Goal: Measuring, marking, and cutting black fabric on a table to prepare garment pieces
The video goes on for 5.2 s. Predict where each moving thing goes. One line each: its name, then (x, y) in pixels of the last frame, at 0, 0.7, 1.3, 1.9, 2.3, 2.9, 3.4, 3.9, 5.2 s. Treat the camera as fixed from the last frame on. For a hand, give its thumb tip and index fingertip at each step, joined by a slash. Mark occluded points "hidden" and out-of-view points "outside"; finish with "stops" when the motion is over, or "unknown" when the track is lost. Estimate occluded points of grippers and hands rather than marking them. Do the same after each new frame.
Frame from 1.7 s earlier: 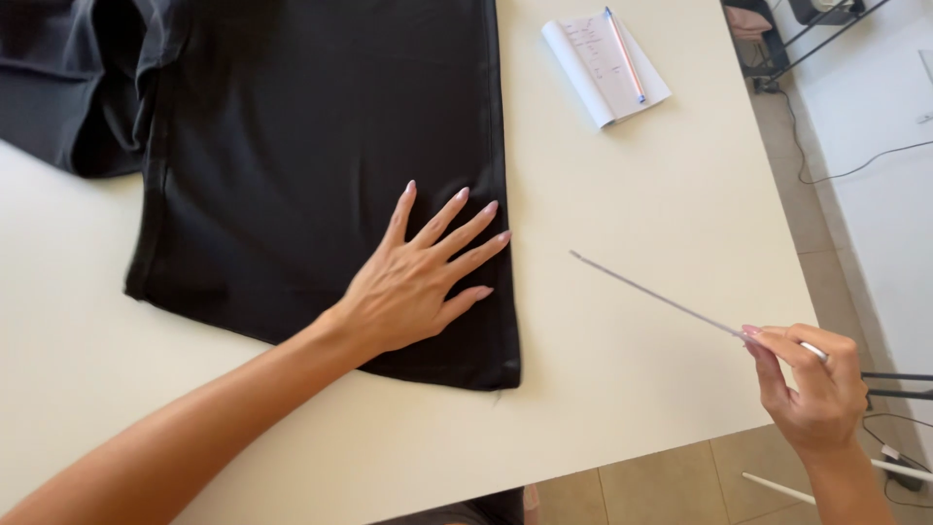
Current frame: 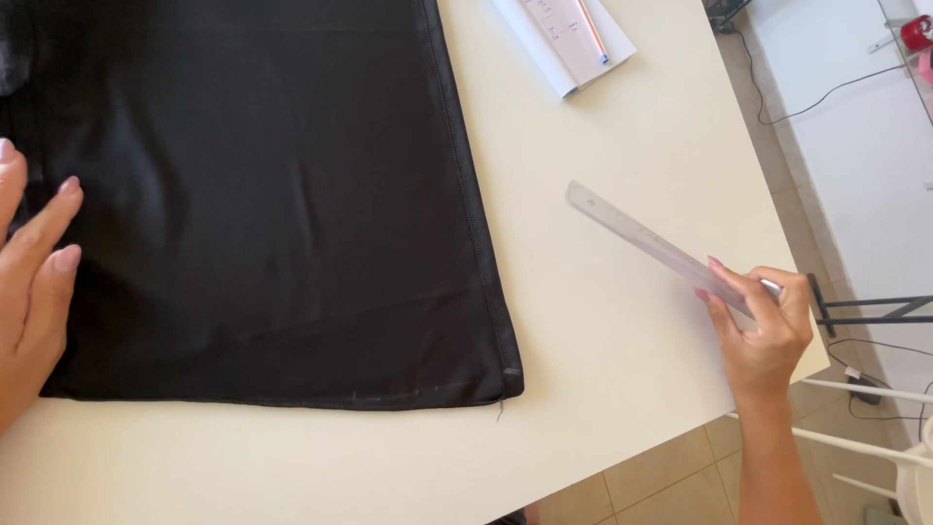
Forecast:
clear plastic ruler: (674, 258) (608, 372) (610, 371) (610, 372) (610, 374) (608, 374) (608, 373) (609, 374) (609, 388)
white tailor's chalk: (771, 287) (700, 348) (701, 351) (701, 351) (699, 352) (697, 354) (699, 352) (698, 353) (700, 365)
left hand: (59, 250)/(69, 180) (202, 312)/(238, 257) (206, 312)/(241, 257) (206, 309)/(240, 256) (307, 379)/(333, 348) (437, 445)/(457, 383) (435, 437)/(457, 383) (436, 439)/(458, 382) (409, 396)/(450, 378)
right hand: (705, 282)/(720, 262) (627, 377)/(651, 342) (628, 376)/(652, 343) (628, 376)/(652, 344) (628, 378)/(651, 343) (625, 379)/(649, 344) stops

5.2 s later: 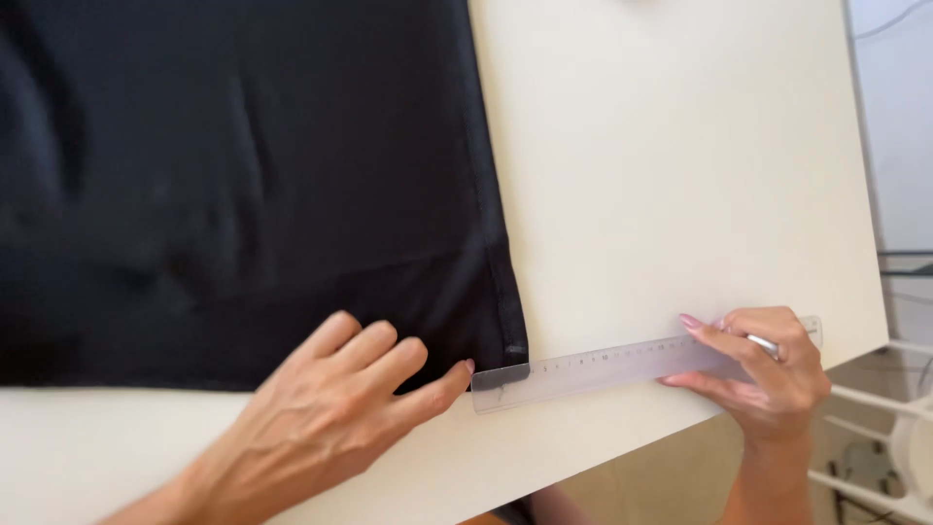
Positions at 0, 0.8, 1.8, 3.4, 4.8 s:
clear plastic ruler: (646, 362) (662, 362) (674, 372) (734, 322) (663, 347)
white tailor's chalk: (764, 346) (786, 342) hidden hidden (796, 331)
left hand: (414, 374)/(463, 356) (404, 370)/(454, 354) (408, 359)/(435, 351) (423, 329)/(484, 315) (495, 400)/(539, 348)
right hand: (666, 361)/(702, 320) (682, 360)/(719, 325) (685, 375)/(722, 333) (703, 327)/(742, 279) (684, 357)/(726, 314)

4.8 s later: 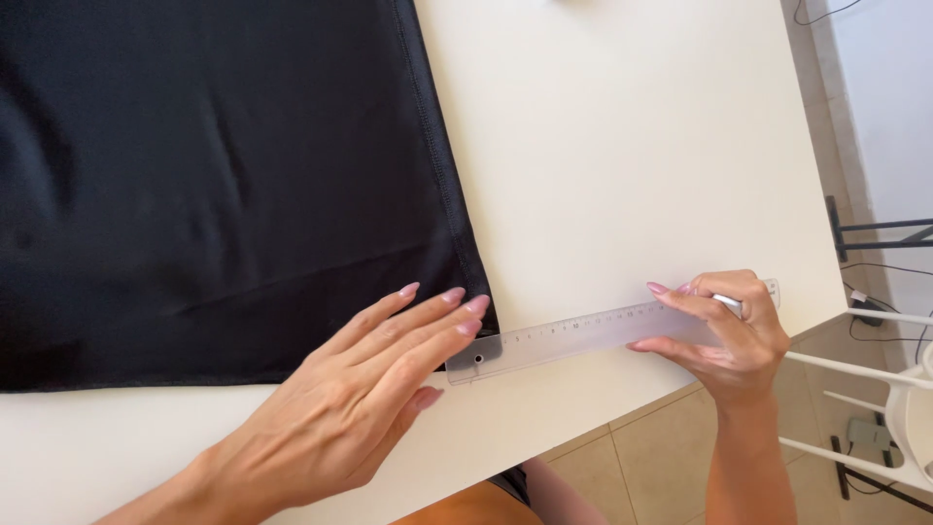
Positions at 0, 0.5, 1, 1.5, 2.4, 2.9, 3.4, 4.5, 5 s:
clear plastic ruler: (612, 328) (600, 302) (586, 296) (628, 286) (597, 291) (616, 284) (586, 307) (582, 297) (649, 246)
white tailor's chalk: (727, 303) (709, 274) (589, 284) (441, 296) (428, 309) (426, 301) (573, 201) (558, 195) (558, 195)
left hand: (438, 386)/(473, 333) (513, 470)/(528, 361) (531, 472)/(527, 365) (526, 475)/(524, 373) (483, 407)/(512, 375) (482, 410)/(515, 379) (499, 489)/(521, 375) (476, 518)/(520, 503) (473, 501)/(514, 488)
right hand: (631, 336)/(666, 292) (620, 305)/(652, 266) (656, 318)/(684, 239) (438, 305)/(408, 282) (432, 311)/(423, 303) (429, 297)/(429, 295) (564, 208)/(571, 191) (606, 307)/(591, 293) (665, 249)/(669, 242)

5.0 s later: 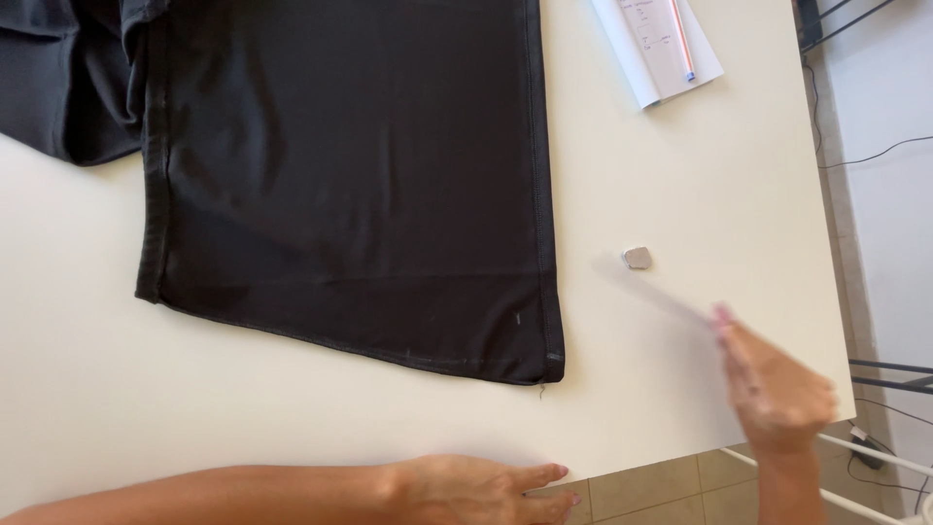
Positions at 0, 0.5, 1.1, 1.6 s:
clear plastic ruler: (704, 321) (764, 277) (769, 314) (769, 314)
left hand: (510, 520)/(548, 517) (524, 521)/(550, 514) (521, 522)/(515, 524) outside
right hand: (720, 325)/(727, 319) (783, 298)/(782, 284) (706, 385)/(708, 345) (741, 405)/(698, 386)

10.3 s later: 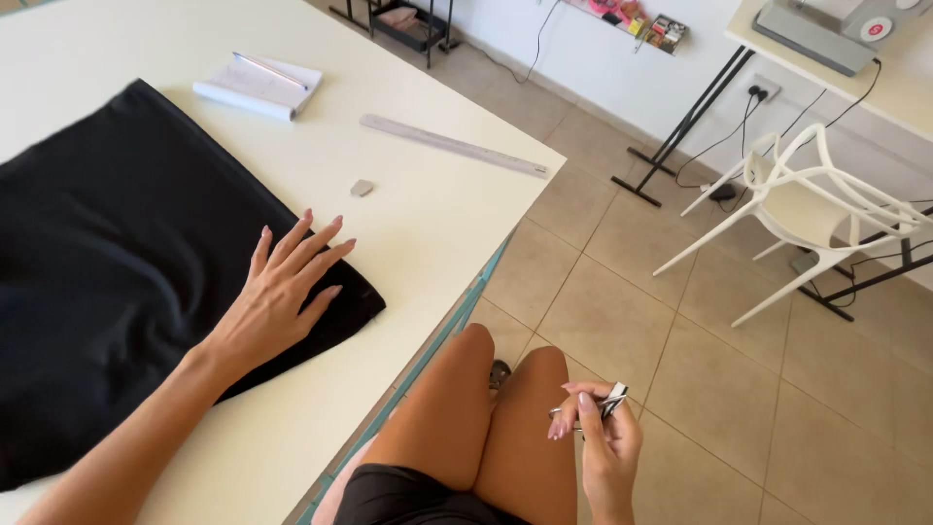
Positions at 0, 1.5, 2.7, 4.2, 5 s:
black garment: (109, 277) (74, 331) outside (181, 447) (160, 485)
small metal scissors: (604, 403) (648, 452) (443, 446) outside outside
left hand: (336, 297)/(354, 251) (339, 301)/(359, 284) (213, 463)/(229, 466) (467, 511)/(451, 508) outside
right hand: (589, 404)/(569, 399) (627, 446)/(612, 440) (403, 414)/(406, 417) outside/(470, 521) outside

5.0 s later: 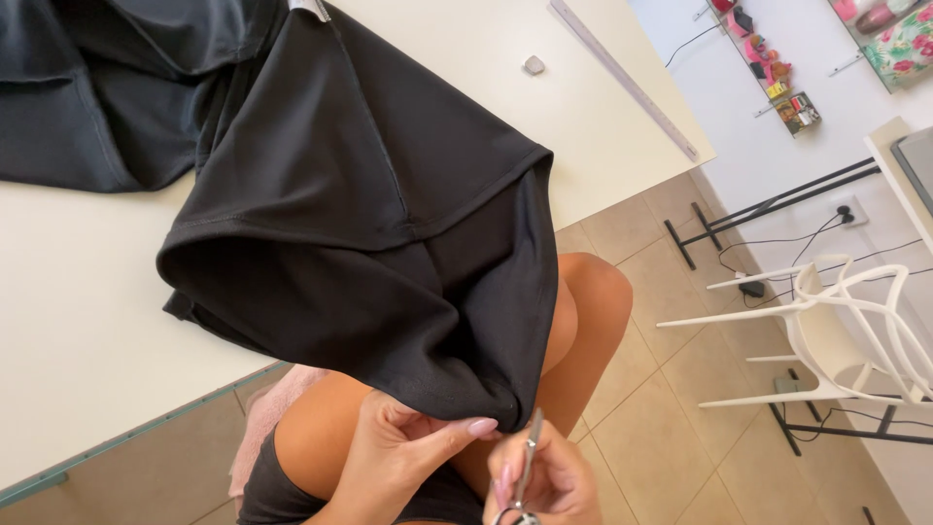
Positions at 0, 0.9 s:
small metal scissors: (525, 470) (512, 486)
left hand: (491, 428)/(487, 427) (507, 436)/(466, 483)
right hand: (496, 512)/(512, 479) outside/(474, 474)

